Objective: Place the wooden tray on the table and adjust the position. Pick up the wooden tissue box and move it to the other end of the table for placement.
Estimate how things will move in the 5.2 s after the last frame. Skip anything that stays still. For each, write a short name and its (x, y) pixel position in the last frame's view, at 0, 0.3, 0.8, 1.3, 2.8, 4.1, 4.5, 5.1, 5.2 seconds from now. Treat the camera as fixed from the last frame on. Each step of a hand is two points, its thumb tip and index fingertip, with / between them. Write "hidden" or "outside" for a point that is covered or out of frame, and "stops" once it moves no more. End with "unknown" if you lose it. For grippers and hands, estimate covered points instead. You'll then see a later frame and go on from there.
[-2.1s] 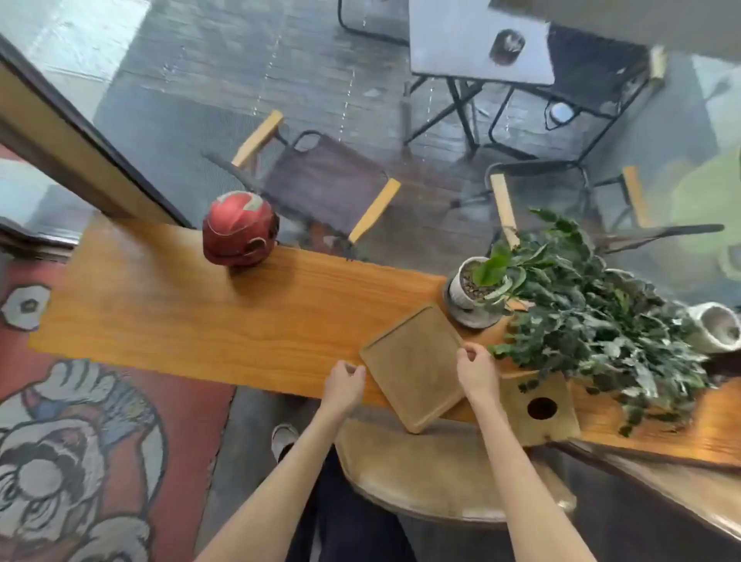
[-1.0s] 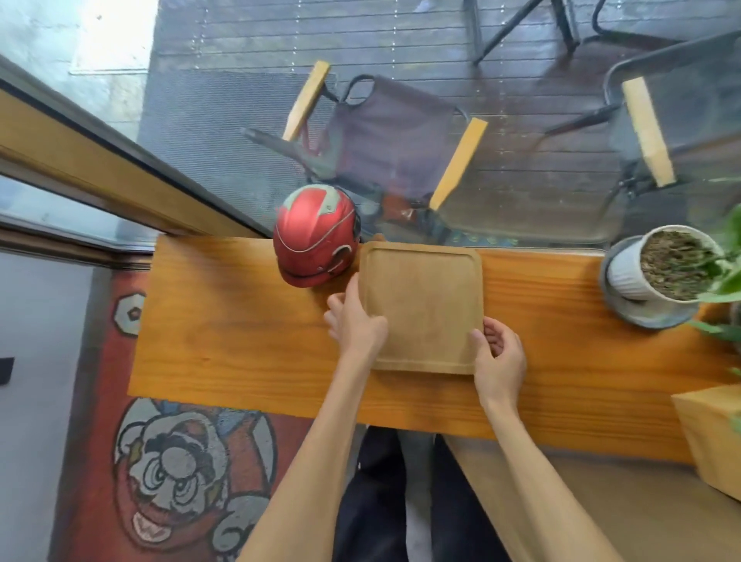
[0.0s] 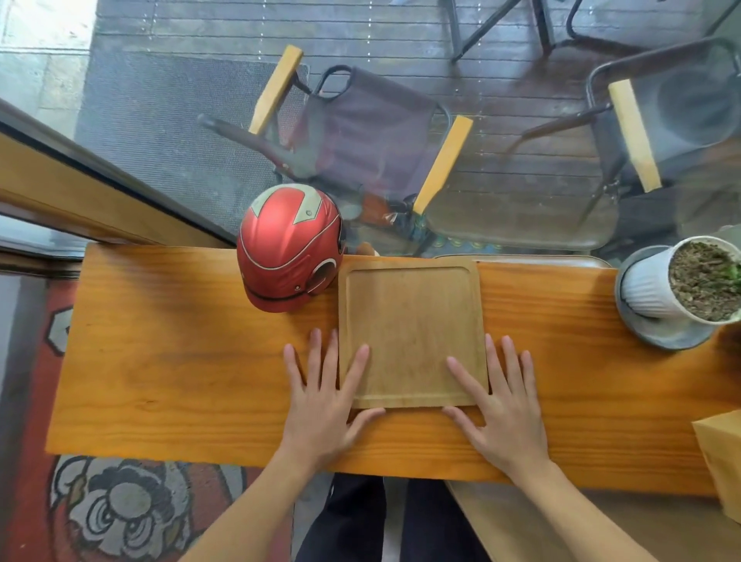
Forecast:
wooden tissue box: (724, 461) (724, 461) (724, 461) (724, 461) (724, 461) (724, 461) (705, 435) (585, 400) (533, 400)
left hand: (380, 405)/(357, 346) (372, 398)/(350, 345) (371, 398)/(348, 343) (368, 397)/(349, 341) (367, 404)/(346, 343) (643, 475)/(612, 447) outside (714, 544)/(628, 479) outside/(537, 499)
right hand: (447, 404)/(454, 354) (447, 401)/(451, 352) (447, 403)/(451, 353) (447, 402)/(449, 357) (452, 399)/(462, 351) outside outside outside (714, 538)/(674, 453)

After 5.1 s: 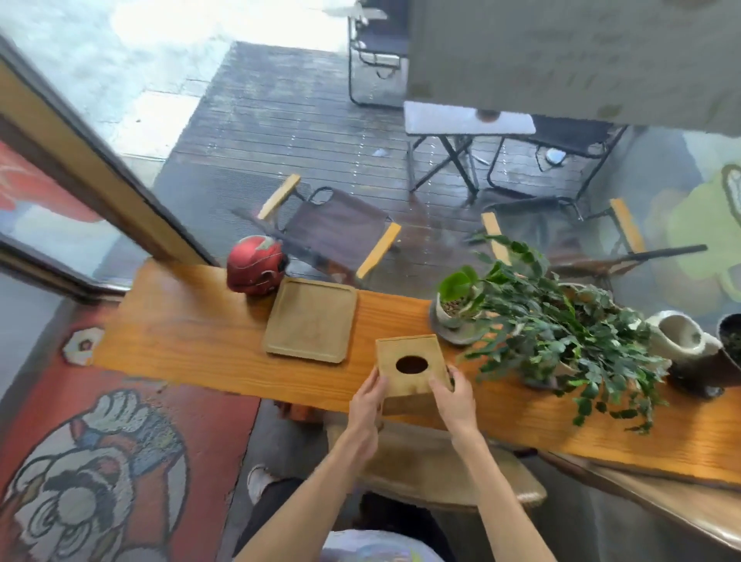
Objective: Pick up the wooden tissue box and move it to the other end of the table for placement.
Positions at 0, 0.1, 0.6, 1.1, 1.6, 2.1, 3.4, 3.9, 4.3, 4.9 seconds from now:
wooden tissue box: (411, 372) (374, 364) (128, 411) (99, 407) (154, 348) (143, 340) (132, 343) (143, 348) stops
left hand: (392, 374)/(383, 369) (350, 377)/(337, 368) (65, 451)/(31, 443) (11, 452)/(22, 445) (50, 367)/(68, 359) (74, 323)/(98, 330) (81, 324)/(98, 328) (81, 338)/(97, 336) (79, 341)/(91, 339) (81, 338)/(100, 337)
right hand: (431, 375)/(443, 368) (386, 364)/(401, 355) (80, 413)/(142, 388) (45, 425)/(96, 396) (112, 353)/(155, 339) (105, 337)/(147, 322) (81, 347)/(132, 327) (134, 384)/(151, 356) stops

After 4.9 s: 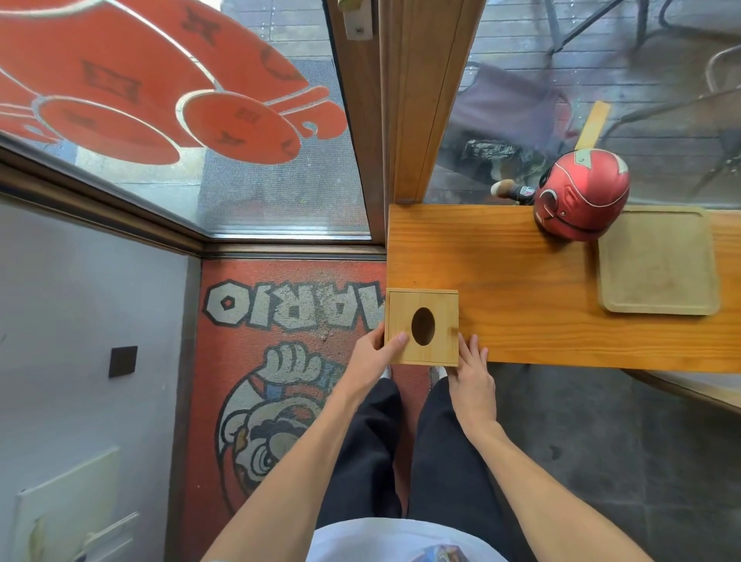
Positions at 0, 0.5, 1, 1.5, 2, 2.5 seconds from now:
left hand: (407, 335)/(404, 325) (411, 337)/(406, 326) (416, 332)/(386, 287) (412, 334)/(390, 300) (408, 342)/(401, 313) (420, 386)/(417, 392)
right hand: (447, 373)/(454, 339) (440, 367)/(453, 335) (421, 365)/(468, 316) (454, 334)/(462, 323) (451, 348)/(453, 330) (488, 368)/(476, 358)

